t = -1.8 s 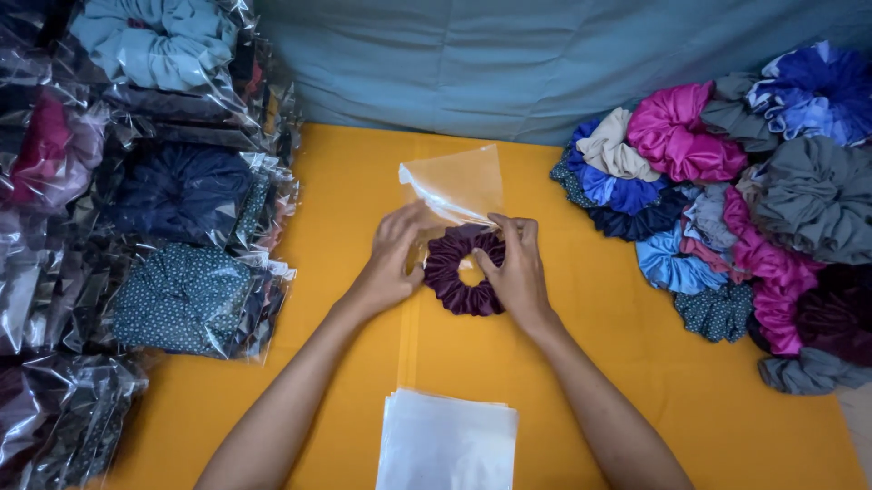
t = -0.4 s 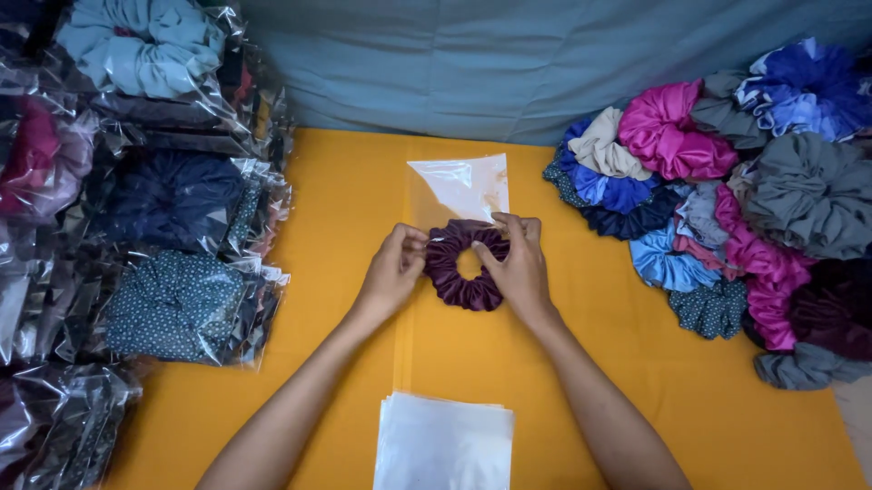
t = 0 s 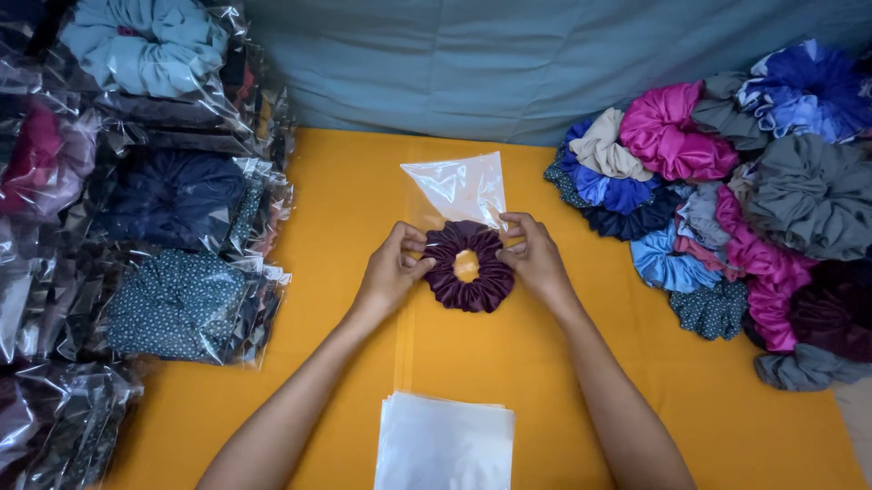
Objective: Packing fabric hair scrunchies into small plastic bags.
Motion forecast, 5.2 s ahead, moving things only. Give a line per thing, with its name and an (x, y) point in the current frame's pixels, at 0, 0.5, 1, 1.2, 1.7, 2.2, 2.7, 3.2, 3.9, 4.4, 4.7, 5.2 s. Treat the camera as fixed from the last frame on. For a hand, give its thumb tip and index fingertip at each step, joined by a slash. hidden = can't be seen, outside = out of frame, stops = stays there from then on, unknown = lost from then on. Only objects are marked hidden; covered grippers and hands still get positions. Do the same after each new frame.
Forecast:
dark purple satin scrunchie: (469, 267) (461, 258) (460, 261) (458, 254) (454, 247) (450, 238) (459, 233) (470, 242) (471, 242) (472, 240) (467, 236) (461, 216)
clear plastic bag: (458, 203) (451, 205) (454, 208) (451, 203) (452, 218) (445, 218) (455, 221) (468, 231) (468, 234) (468, 233) (466, 232) (461, 230)
left hand: (431, 261)/(422, 240) (425, 248)/(416, 232) (425, 258)/(418, 232) (420, 250)/(412, 228) (432, 262)/(424, 219) (418, 248)/(411, 211) (426, 252)/(432, 227) (433, 265)/(442, 236) (435, 269)/(437, 223) (437, 270)/(438, 223) (438, 273)/(440, 224) (432, 277)/(434, 224)
right hand: (501, 256)/(504, 216) (490, 243)/(495, 218) (486, 258)/(493, 221) (490, 247)/(497, 216) (486, 257)/(483, 216) (468, 270)/(478, 215) (488, 249)/(489, 224) (474, 283)/(468, 270) (482, 278)/(474, 265) (472, 277)/(457, 248) (451, 264)/(441, 228) (445, 240)/(438, 202)

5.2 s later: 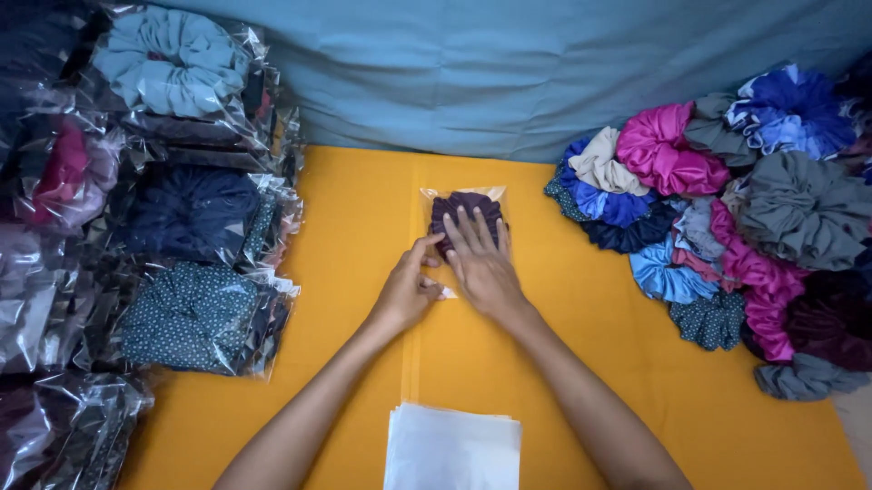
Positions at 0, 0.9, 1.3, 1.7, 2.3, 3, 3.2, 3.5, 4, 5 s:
left hand: (438, 290)/(440, 238) (476, 341)/(466, 302) (472, 339)/(465, 299) (472, 336)/(465, 299) (503, 291)/(502, 288) (491, 243)/(489, 216) (488, 232)/(491, 213) (486, 230)/(494, 212) (495, 257)/(504, 232) (490, 261)/(507, 235)
right hand: (450, 254)/(444, 217) (439, 258)/(440, 217) (439, 248)/(439, 207) (440, 245)/(437, 205) (442, 265)/(434, 222) (449, 272)/(435, 238) (452, 269)/(444, 245) (456, 287)/(453, 253) (451, 304)/(461, 277) (479, 305)/(470, 301)

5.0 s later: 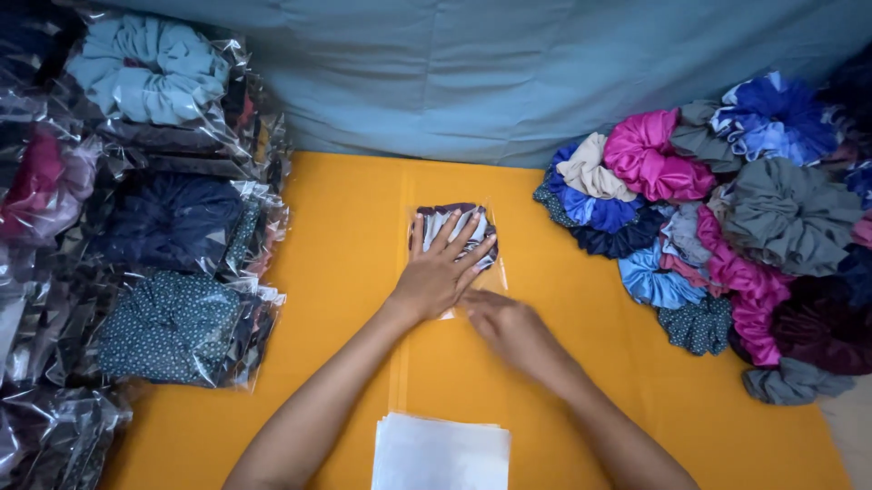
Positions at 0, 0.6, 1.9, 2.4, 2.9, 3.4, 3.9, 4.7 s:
left hand: (478, 268)/(494, 241) (479, 270)/(495, 241) (464, 281)/(463, 274) (426, 292)/(429, 288) (431, 284)/(427, 280) (425, 274)/(416, 261) (425, 273)/(428, 269) (430, 286)/(433, 258)
right hand: (466, 312)/(457, 308) (508, 274)/(509, 245) (502, 279)/(501, 274) (507, 272)/(505, 266) (507, 266)/(506, 260) (509, 262)/(510, 249) (513, 267)/(507, 260) (505, 278)/(500, 255)

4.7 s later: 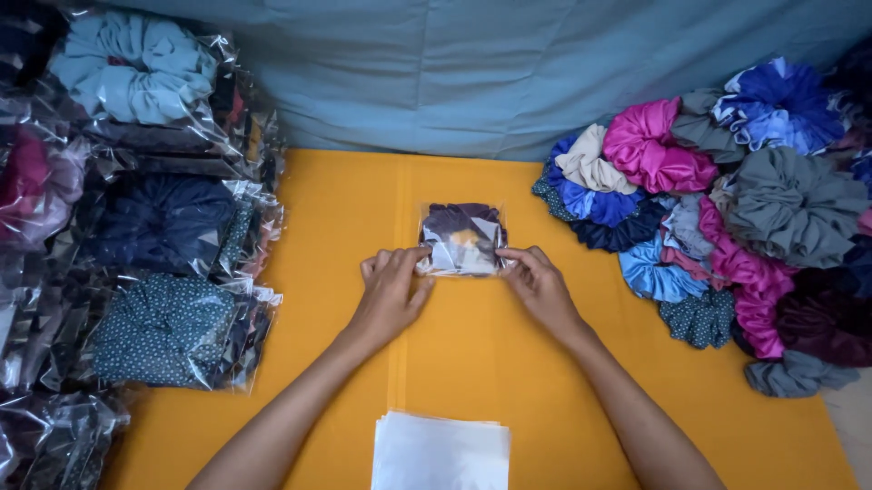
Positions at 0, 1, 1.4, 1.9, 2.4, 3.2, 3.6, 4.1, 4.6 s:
dark purple satin scrunchie: (462, 238) (466, 239) (451, 263) stops
clear plastic bag: (462, 240) (466, 238) (451, 263) stops
left hand: (428, 284)/(430, 257) (429, 227)/(420, 224) (418, 234)/(400, 220) (451, 259)/(448, 227) stops
right hand: (504, 275)/(499, 252) (503, 237)/(506, 225) (489, 244)/(505, 215) (485, 248)/(486, 227) (469, 262)/(470, 226) (460, 269)/(467, 231) stops

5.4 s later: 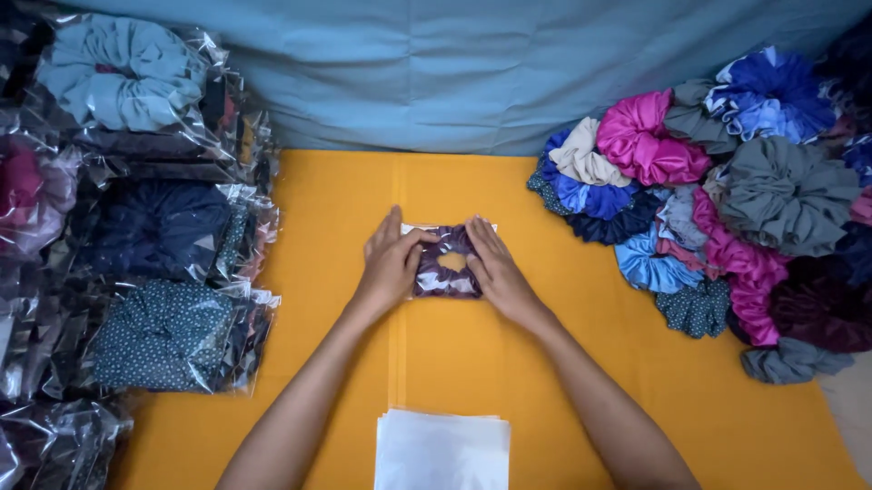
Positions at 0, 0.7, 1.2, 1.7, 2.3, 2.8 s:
dark purple satin scrunchie: (448, 261) (453, 270) (446, 266) (351, 295) (166, 355) (168, 338)
clear plastic bag: (448, 261) (453, 270) (446, 266) (351, 295) (169, 355) (172, 339)
left hand: (418, 249)/(436, 242) (420, 263)/(405, 237) (414, 251)/(394, 226) (312, 278)/(302, 260) (106, 333)/(109, 318) (173, 346)/(131, 301)
right hand: (470, 259)/(465, 221) (466, 276)/(482, 235) (465, 273)/(480, 226) (391, 292)/(400, 241) (214, 344)/(225, 299) (190, 329)/(217, 287)

